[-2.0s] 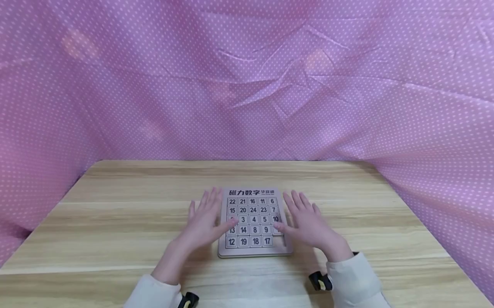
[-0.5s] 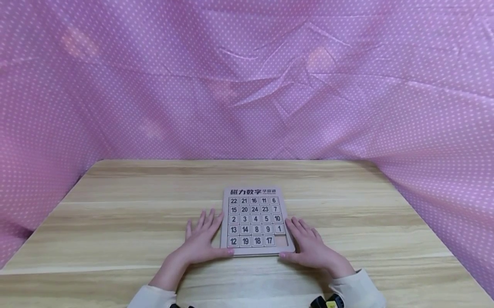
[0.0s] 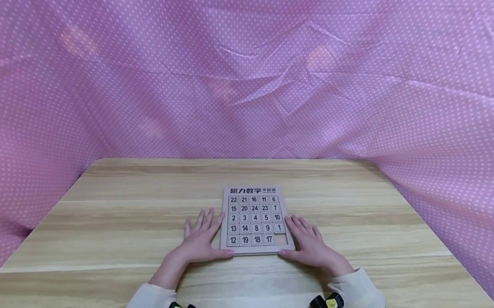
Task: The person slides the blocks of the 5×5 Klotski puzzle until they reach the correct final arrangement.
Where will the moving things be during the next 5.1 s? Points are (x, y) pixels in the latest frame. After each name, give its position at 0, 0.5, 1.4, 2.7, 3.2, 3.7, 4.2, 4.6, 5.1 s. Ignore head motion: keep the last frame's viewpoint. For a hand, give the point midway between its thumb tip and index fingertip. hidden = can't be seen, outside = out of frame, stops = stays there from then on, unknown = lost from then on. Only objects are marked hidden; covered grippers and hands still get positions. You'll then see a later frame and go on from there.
number 17 tile: (269, 240) (269, 240) (269, 240) (269, 240) (269, 240) (269, 240) (273, 235) (275, 232) (277, 228)
number 12 tile: (233, 240) (233, 240) (240, 244) hidden (244, 238) stops
number 13 tile: (233, 228) (233, 228) (233, 228) (228, 233) (233, 240) stops
number 14 tile: (245, 228) (245, 228) (245, 228) (245, 228) (245, 228) (245, 228) (238, 228) (233, 228) (233, 228)
number 8 tile: (256, 228) (256, 228) (256, 228) (256, 228) (256, 228) (256, 228) (250, 228) (244, 228) (244, 228)
number 9 tile: (268, 228) (268, 228) (268, 228) (268, 228) (268, 228) (268, 228) (261, 227) (255, 227) (255, 227)
number 1 tile: (279, 228) (279, 228) (279, 228) (279, 228) hidden hidden hidden (267, 226) (267, 226)

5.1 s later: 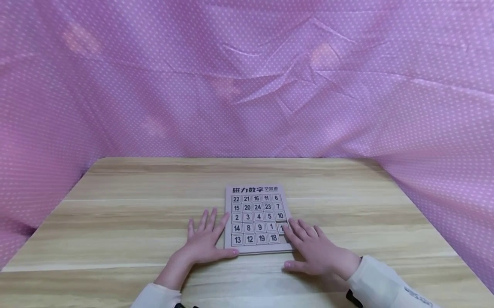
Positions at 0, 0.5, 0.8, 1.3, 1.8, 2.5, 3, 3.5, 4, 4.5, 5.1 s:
number 17 tile: (283, 228) (283, 227) (283, 226) (283, 226) (283, 226) (283, 226) (283, 226) (279, 226) (275, 227) stops
number 18 tile: (273, 238) (273, 238) (273, 238) (273, 238) (273, 238) (273, 238) (273, 238) (273, 238) hidden hidden (284, 234)
number 13 tile: (238, 240) (238, 240) (238, 240) (242, 240) hidden hidden (253, 239) stops
number 14 tile: (237, 228) (237, 228) (237, 228) (237, 228) (237, 228) (237, 235) (237, 240) stops
number 8 tile: (249, 228) (249, 228) (249, 228) (249, 228) (249, 228) (249, 228) (249, 228) (249, 228) (240, 228) stops
number 9 tile: (260, 227) (260, 227) (260, 227) (260, 227) (260, 227) (260, 227) (260, 227) (260, 227) (252, 228) stops
number 1 tile: (272, 227) (272, 227) (272, 227) (272, 227) (272, 227) (272, 227) (272, 227) (272, 227) (264, 227) stops
right hand: (280, 244) (265, 243) (239, 253) (238, 255) unknown

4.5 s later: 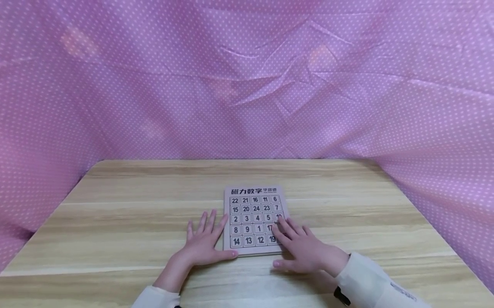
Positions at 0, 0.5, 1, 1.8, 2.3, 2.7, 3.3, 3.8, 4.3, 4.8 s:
number 17 tile: (270, 228) (270, 228) (270, 228) (270, 228) (270, 228) (270, 228) (270, 228) (270, 228) (268, 229) (260, 230)
number 18 tile: hidden (283, 236) (280, 228) (283, 228) (283, 228) (283, 228) (283, 228) (281, 229) (279, 229) (275, 229)
number 14 tile: (236, 241) (236, 241) (236, 241) (245, 242) (249, 243) hidden hidden (250, 242) stops
number 8 tile: (235, 230) (235, 230) (235, 230) (235, 230) (235, 230) (236, 232) (237, 238) (238, 244) stops
number 9 tile: (247, 229) (247, 229) (247, 229) (247, 229) (247, 229) (247, 229) (247, 229) (247, 229) (244, 231) (237, 231)
number 1 tile: (259, 228) (259, 228) (259, 228) (259, 228) (259, 228) (259, 228) (259, 228) (259, 228) (256, 230) (249, 230)
right hand: (269, 244) (279, 250) (271, 243) unknown

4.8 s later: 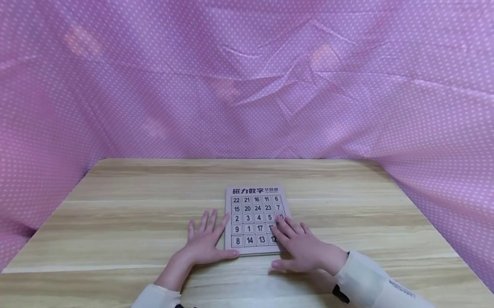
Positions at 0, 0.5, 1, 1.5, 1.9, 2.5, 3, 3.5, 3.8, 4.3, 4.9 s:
number 19 tile: hidden (285, 238) (284, 232) (283, 227) stops
number 8 tile: (238, 241) (238, 241) (238, 241) (238, 241) (243, 241) (250, 241) hidden hidden hidden (250, 241) (250, 241)
number 9 tile: (237, 229) (237, 229) (237, 229) (237, 229) (237, 229) (237, 229) (238, 230) (237, 237) (238, 241) stops

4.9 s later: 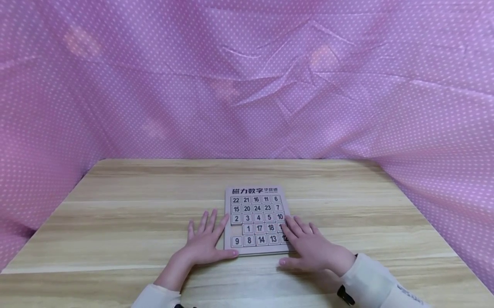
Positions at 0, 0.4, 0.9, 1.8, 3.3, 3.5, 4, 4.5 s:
number 17 tile: (259, 228) (250, 229) stops
number 18 tile: (271, 228) (262, 229) stops
number 19 tile: (282, 228) (273, 228) stops
number 12 tile: (285, 239) hidden hidden hidden (281, 226) stops
number 9 tile: (237, 241) (237, 241) (237, 241) (237, 241) (243, 240) (247, 240) stops
number 1 tile: (248, 229) (239, 229) (236, 229) (236, 229) (236, 229) (236, 229) (236, 229) (235, 234)

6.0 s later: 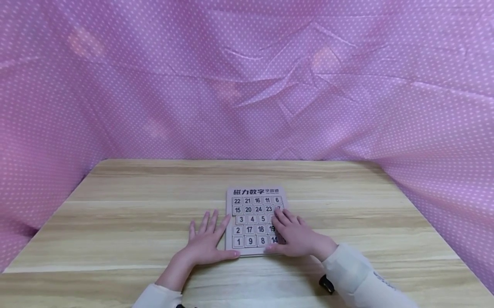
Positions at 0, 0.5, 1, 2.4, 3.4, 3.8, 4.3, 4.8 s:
number 13 tile: (286, 239) (286, 238) (286, 237) (283, 228) stops
number 1 tile: (239, 242) (239, 242) (239, 242) (241, 242) (251, 242) stops
number 2 tile: (238, 230) (238, 230) (238, 230) (238, 230) (238, 230) (238, 236) (239, 242) (239, 242)
number 3 tile: (241, 220) (237, 220) (237, 220) (237, 220) (237, 220) (238, 225) (238, 231) (238, 231)
right hand: (265, 231) (269, 238) (279, 252) (236, 258) (238, 240) unknown

